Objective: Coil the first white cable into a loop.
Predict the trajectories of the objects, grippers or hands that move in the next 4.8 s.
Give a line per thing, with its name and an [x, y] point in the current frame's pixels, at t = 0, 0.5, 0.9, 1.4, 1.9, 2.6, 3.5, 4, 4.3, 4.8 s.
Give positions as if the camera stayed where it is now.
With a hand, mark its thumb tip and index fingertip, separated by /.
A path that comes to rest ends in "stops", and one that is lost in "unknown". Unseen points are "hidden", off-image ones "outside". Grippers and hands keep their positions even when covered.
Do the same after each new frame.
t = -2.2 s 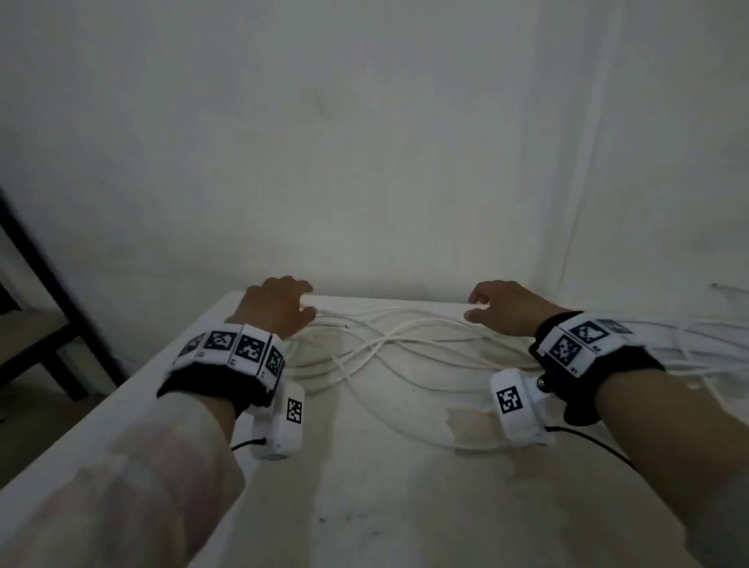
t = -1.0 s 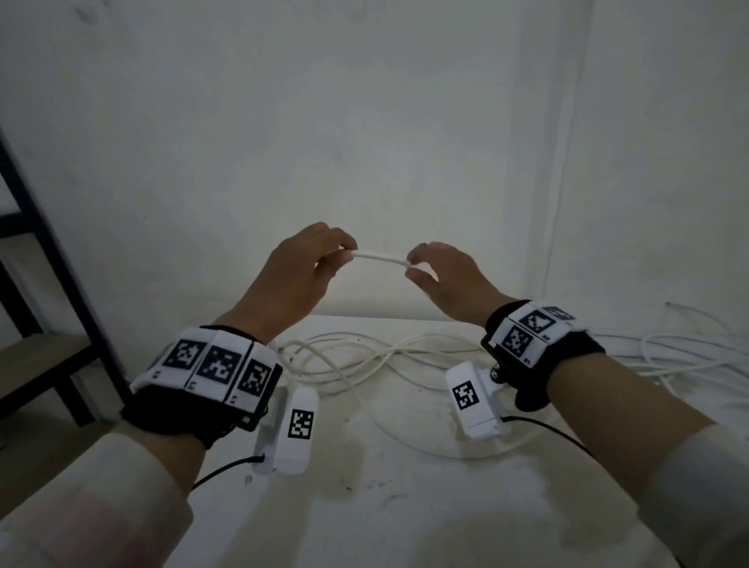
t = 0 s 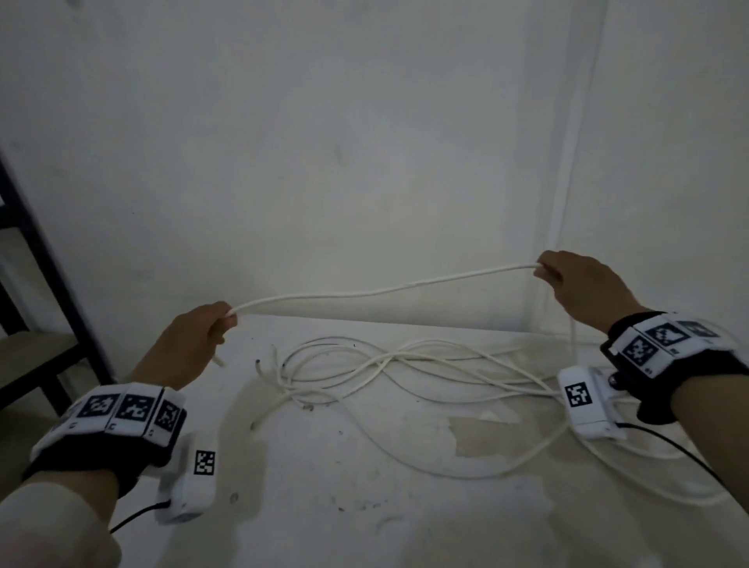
white cable: [404, 287] [399, 331] [414, 384] [456, 368] [495, 326] [500, 351] [480, 371] [491, 380] [487, 364] [474, 366]
left hand: [228, 315]/[230, 329] [265, 289]/[278, 305] [369, 297]/[385, 301] [465, 327]/[484, 341] [514, 373]/[491, 361] [492, 324]/[478, 356] [472, 334]/[480, 369] [470, 334]/[485, 352] [470, 339]/[477, 350] [442, 320]/[467, 340]
right hand: [539, 264]/[546, 277] [499, 314]/[500, 319] [461, 329]/[453, 335] [487, 322]/[491, 335] [549, 288]/[550, 303] [528, 299]/[514, 309] [481, 324]/[472, 335] [482, 332]/[492, 360] [485, 335]/[480, 351] [497, 323]/[496, 349]

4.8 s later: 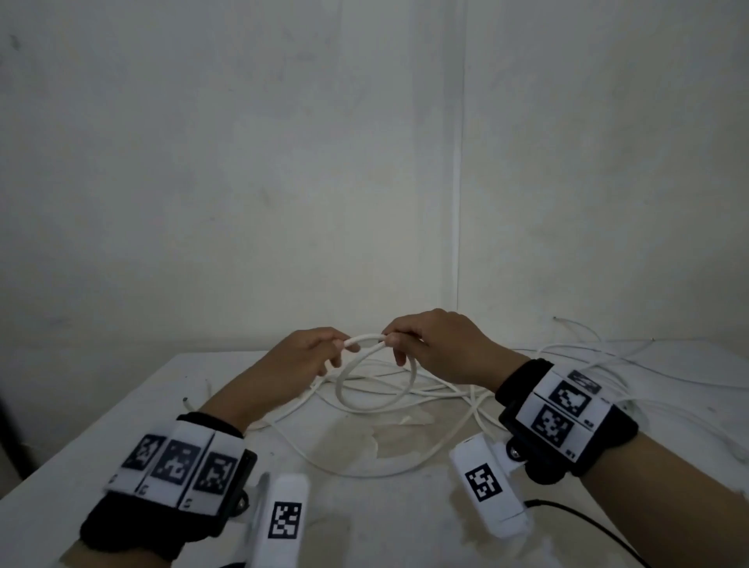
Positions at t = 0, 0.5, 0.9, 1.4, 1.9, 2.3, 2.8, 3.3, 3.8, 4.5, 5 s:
white cable: [376, 371] [376, 369] [372, 367] [377, 361] [386, 354] [377, 364] [391, 353] [394, 360] [396, 361] [374, 362] [394, 365]
left hand: [340, 334]/[361, 348] [368, 335]/[364, 358] [360, 332]/[370, 354] [358, 332]/[368, 341] [332, 349]/[343, 354] [364, 350]/[345, 348] [346, 341]/[369, 348] [370, 349]/[374, 363] [365, 347]/[371, 355] [337, 342]/[335, 347] [368, 342]/[362, 373]
right hand: [383, 332]/[386, 353] [376, 322]/[384, 347] [387, 311]/[388, 331] [386, 319]/[393, 344] [400, 310]/[406, 332] [385, 315]/[387, 332] [404, 307]/[407, 326] [401, 315]/[404, 335] [408, 316]/[411, 340] [388, 331]/[396, 352] [411, 321]/[420, 343]

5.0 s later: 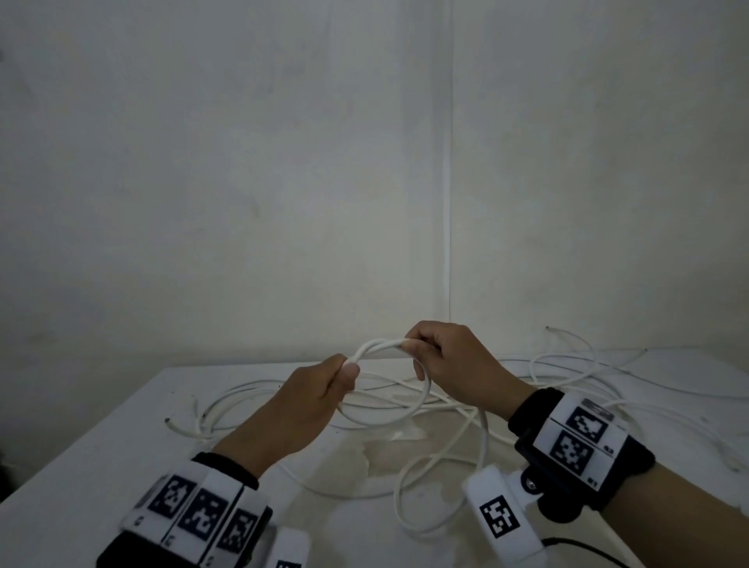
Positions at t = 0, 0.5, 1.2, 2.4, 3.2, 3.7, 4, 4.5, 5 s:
white cable: [383, 382] [392, 369] [347, 359] [348, 339] [329, 363] [294, 330] [297, 353] [330, 386] [343, 392]
left hand: [356, 359]/[349, 391] [351, 346]/[366, 376] [300, 334]/[301, 362] [338, 337]/[336, 371] [294, 323]/[287, 355] [245, 292]/[246, 321] [263, 314]/[260, 346] [319, 340]/[316, 377] [321, 346]/[324, 387]
right hand: [400, 336]/[409, 359] [411, 325]/[415, 346] [434, 322]/[431, 325] [338, 387]/[339, 378] [415, 320]/[401, 322] [386, 384]/[383, 387] [408, 355]/[401, 356] [350, 335]/[352, 348] [365, 333]/[363, 343]

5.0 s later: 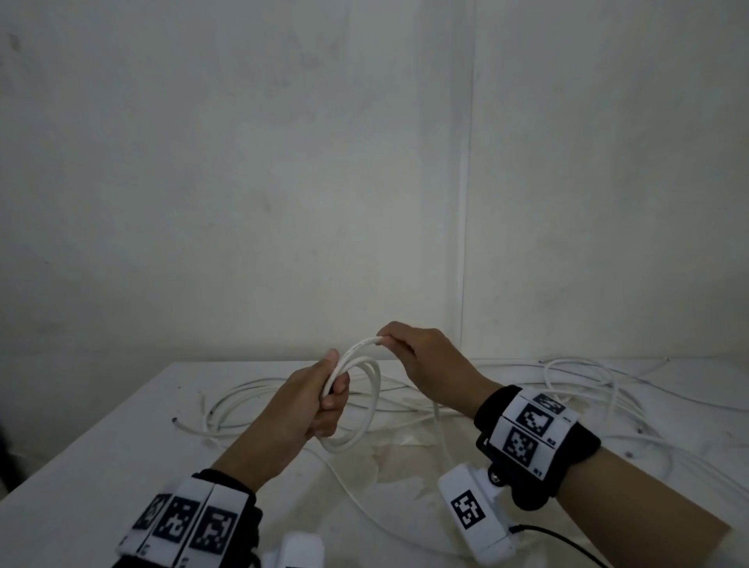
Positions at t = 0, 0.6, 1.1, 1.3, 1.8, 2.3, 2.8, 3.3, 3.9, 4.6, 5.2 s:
white cable: [357, 396] [288, 344] [333, 350] [327, 347] [358, 343] [375, 398] [398, 410] [393, 392] [367, 374] [367, 373] [364, 367]
left hand: [335, 348]/[338, 392] [243, 309]/[244, 338] [310, 318]/[320, 347] [304, 313]/[316, 341] [352, 344]/[362, 369] [375, 362]/[382, 396] [394, 380]/[383, 406] [386, 364]/[379, 389] [353, 347]/[345, 374] [355, 346]/[348, 374] [332, 330]/[326, 359]
right hand: [379, 335]/[377, 345] [424, 417]/[397, 384] [355, 422]/[358, 427] [373, 411]/[373, 419] [370, 394]/[370, 405] [380, 374]/[372, 374] [426, 357]/[413, 354] [463, 376]/[486, 387] [483, 331]/[483, 337] [420, 365]/[417, 318] [398, 359]/[379, 321]

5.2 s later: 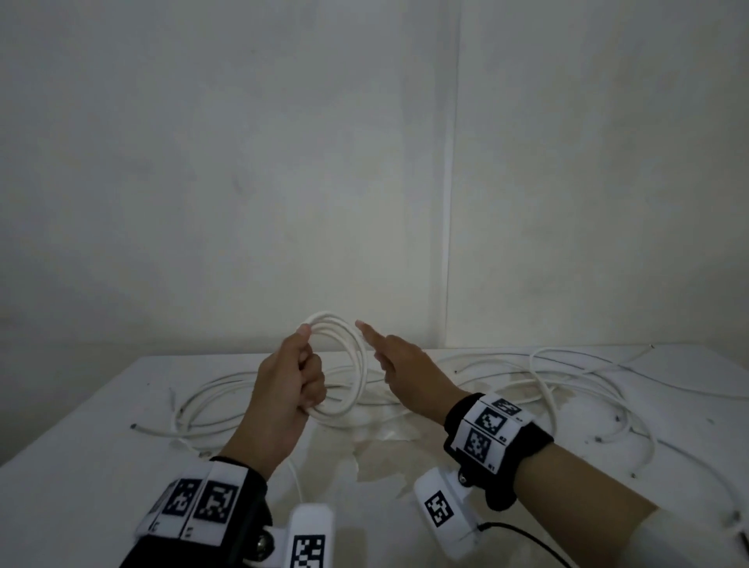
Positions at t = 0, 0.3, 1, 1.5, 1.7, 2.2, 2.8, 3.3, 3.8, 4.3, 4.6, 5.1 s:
white cable: [339, 364] [306, 340] [353, 338] [370, 377] [380, 381] [365, 352] [370, 397] [312, 360] [339, 371] [367, 398] [366, 408] [360, 397]
left hand: [305, 325]/[297, 357] [268, 306]/[269, 335] [361, 340]/[368, 363] [373, 366]/[370, 395] [378, 360]/[374, 395] [366, 351]/[380, 369] [357, 356]/[346, 394] [283, 319]/[282, 354] [312, 332]/[309, 367] [342, 336]/[337, 382] [333, 343]/[336, 395] [318, 337]/[323, 392]
right hand: [378, 353]/[358, 313] [373, 400]/[355, 403] [366, 421]/[368, 413] [387, 366]/[393, 375] [390, 367]/[393, 371] [383, 380]/[373, 368] [435, 372]/[435, 362] [512, 300]/[538, 326] [449, 343]/[455, 297] [401, 298]/[394, 300] [394, 307]/[392, 312] [370, 376]/[372, 367]

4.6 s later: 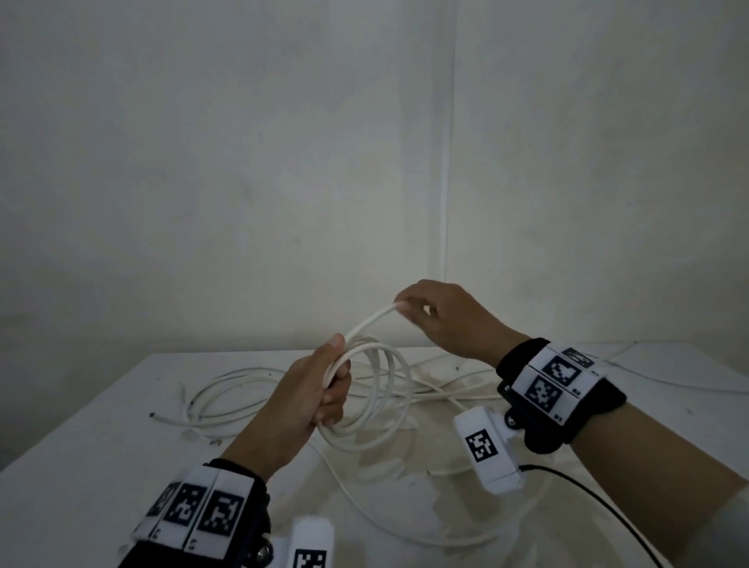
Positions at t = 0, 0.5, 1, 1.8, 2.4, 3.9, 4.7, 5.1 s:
white cable: [370, 391] [365, 380] [370, 387] [367, 383] [378, 406] [282, 317] [336, 344] [381, 403]
left hand: [340, 332]/[344, 377] [328, 325]/[332, 372] [339, 336]/[335, 382] [332, 330]/[336, 377] [347, 357]/[359, 405] [222, 292]/[244, 319] [308, 312]/[326, 349] [365, 357]/[369, 401]
right hand: [395, 301]/[393, 306] [373, 363]/[375, 354] [376, 364]/[389, 358] [390, 371]/[401, 367] [378, 380]/[394, 392] [428, 349]/[415, 339] [371, 395]/[389, 396] [382, 358]/[399, 356]

